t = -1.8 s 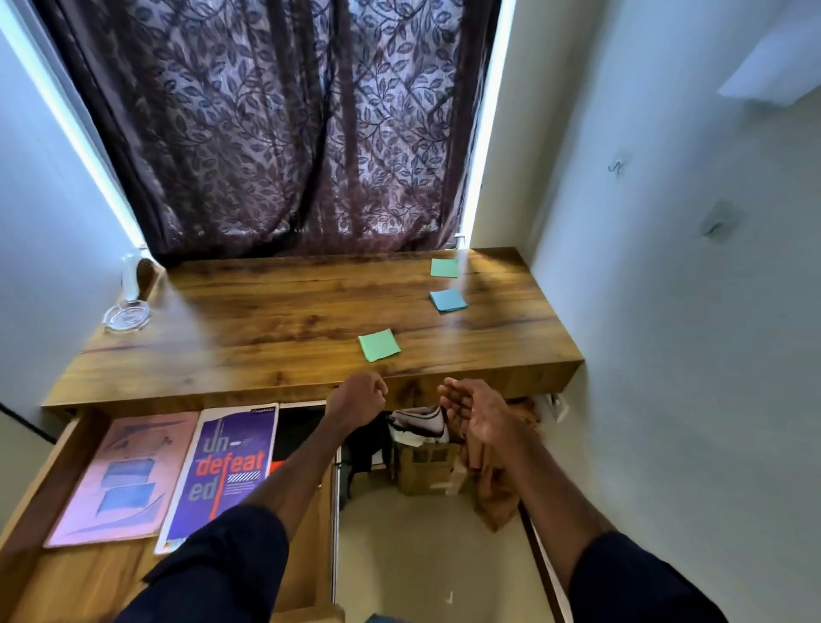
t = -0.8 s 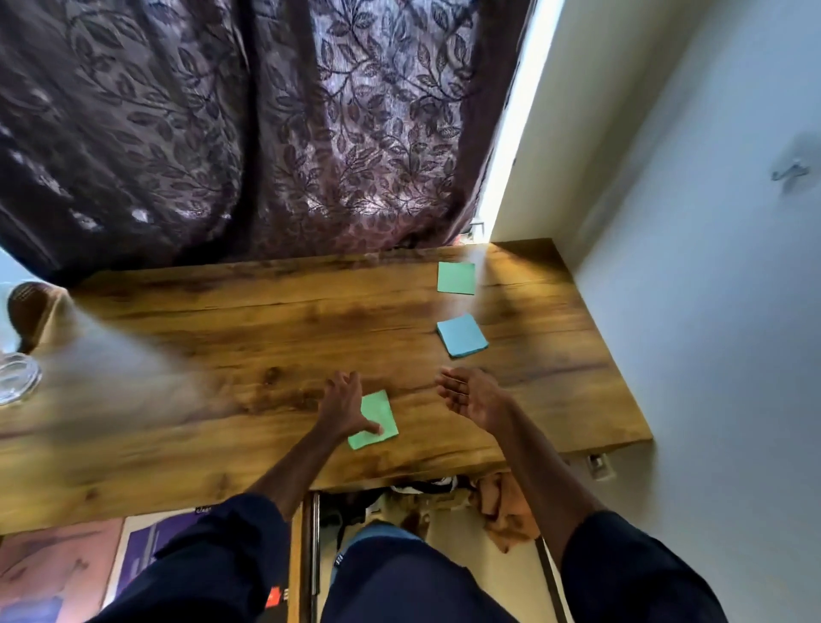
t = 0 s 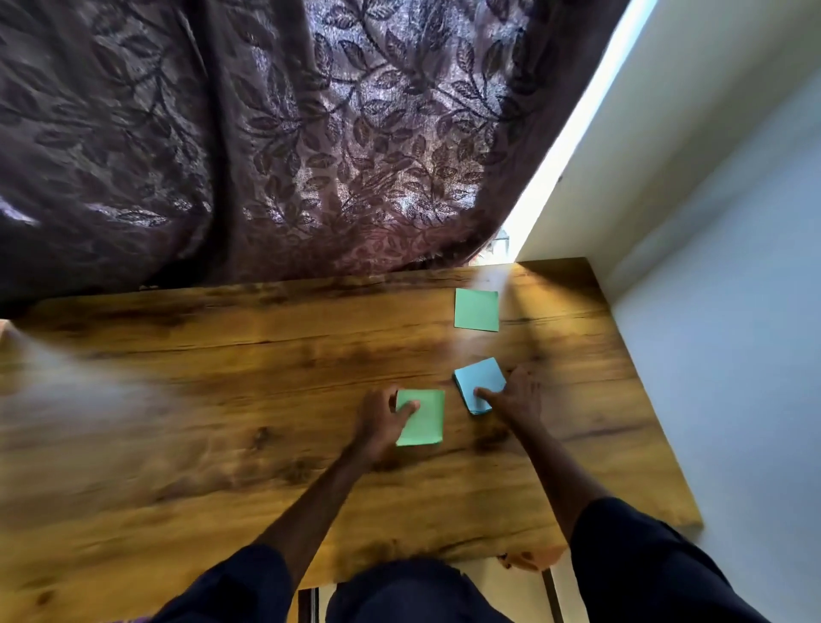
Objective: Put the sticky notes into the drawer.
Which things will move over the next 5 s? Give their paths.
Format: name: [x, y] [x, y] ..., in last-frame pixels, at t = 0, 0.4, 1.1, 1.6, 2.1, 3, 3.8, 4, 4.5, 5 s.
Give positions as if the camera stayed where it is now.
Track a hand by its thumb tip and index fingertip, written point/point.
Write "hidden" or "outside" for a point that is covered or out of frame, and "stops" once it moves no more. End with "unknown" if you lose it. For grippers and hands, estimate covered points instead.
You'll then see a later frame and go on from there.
green sticky note pad: [421, 417] [404, 391] [412, 381] [391, 415] [352, 553] outside outside outside outside outside
blue sticky note pad: [481, 384] [472, 386] [474, 368] [452, 409] [427, 536] outside outside outside outside outside
left hand: [421, 402]/[408, 406] [396, 383]/[392, 361] [389, 367]/[385, 355] [387, 429]/[376, 401] [348, 565]/[341, 549] outside outside outside outside outside
right hand: [475, 389]/[506, 374] [475, 386]/[490, 383] [487, 365]/[487, 367] [454, 434]/[464, 409] [441, 565]/[442, 542] outside outside outside outside outside

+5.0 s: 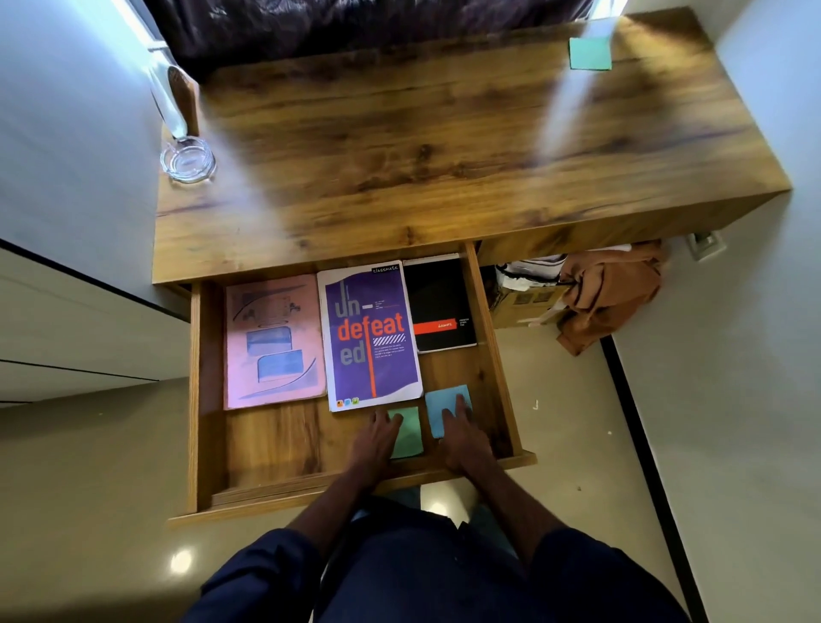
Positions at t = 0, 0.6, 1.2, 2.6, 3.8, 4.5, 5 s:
green sticky note pad: [590, 53] [590, 53] [590, 53] [590, 53] [587, 53] [584, 102] [641, 153]
left hand: [391, 450]/[397, 416] [387, 447]/[392, 416] [447, 416]/[438, 396] [633, 210]/[627, 195] [585, 124]/[568, 66] [584, 123]/[568, 64] [604, 160]/[597, 171]
right hand: [438, 443]/[445, 408] [442, 445]/[449, 416] [481, 394]/[479, 395] [707, 207]/[699, 210] [595, 50]/[609, 20] [596, 95]/[596, 98] [655, 156]/[654, 159]

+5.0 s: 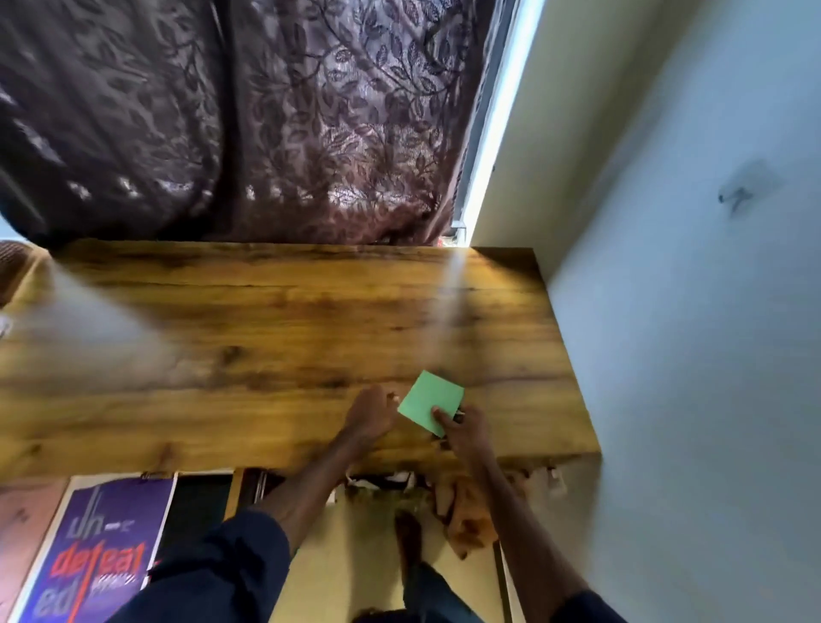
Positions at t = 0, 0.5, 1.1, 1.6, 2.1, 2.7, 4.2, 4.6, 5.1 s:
green sticky note pad: [431, 402] [404, 617] outside outside outside outside outside stops
wooden drawer: [90, 565] [90, 565] [90, 565] [90, 565] [90, 565] [90, 565] [90, 565] [90, 584] [112, 516]
left hand: [395, 402]/[394, 409] [373, 596]/[373, 590] outside outside outside outside outside outside outside
right hand: [435, 413]/[437, 415] [412, 587]/[420, 573] outside outside outside outside outside outside outside

